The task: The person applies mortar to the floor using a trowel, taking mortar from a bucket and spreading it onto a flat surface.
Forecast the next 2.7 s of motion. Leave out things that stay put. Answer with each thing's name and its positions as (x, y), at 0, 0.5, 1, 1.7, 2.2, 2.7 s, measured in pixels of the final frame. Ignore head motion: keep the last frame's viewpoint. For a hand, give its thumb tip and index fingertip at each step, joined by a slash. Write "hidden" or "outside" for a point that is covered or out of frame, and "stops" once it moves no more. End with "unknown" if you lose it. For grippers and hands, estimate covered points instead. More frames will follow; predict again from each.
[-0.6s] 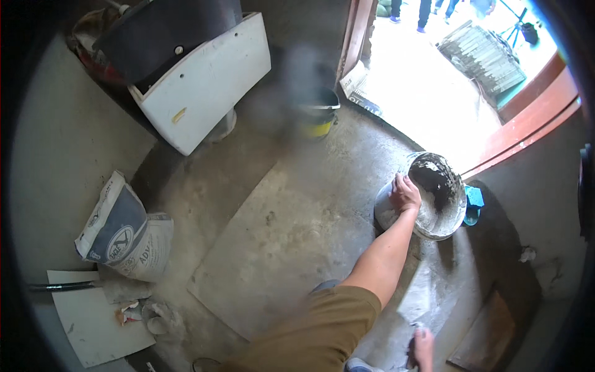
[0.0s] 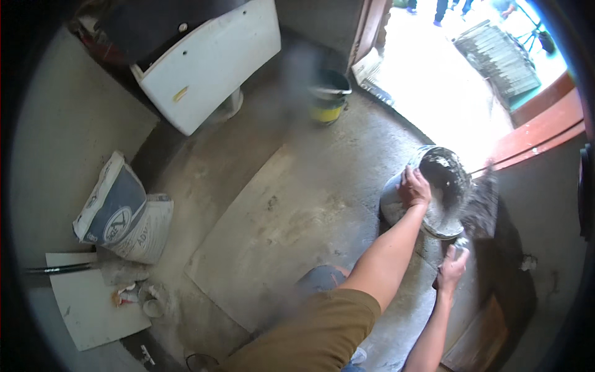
pointed metal trowel with wooden handle: (470, 232) (405, 225) (350, 218) (264, 240) (343, 208) (384, 240)
left hand: (415, 169)/(406, 165) (416, 174)/(401, 166) (196, 293)/(194, 291) (220, 302)/(218, 289) (272, 305)/(266, 292) (284, 293)/(278, 281)
right hand: (451, 248)/(456, 250) (369, 292)/(372, 296) (347, 222)/(345, 233) (256, 251)/(264, 251) (357, 225)/(337, 239) (389, 260)/(373, 261)

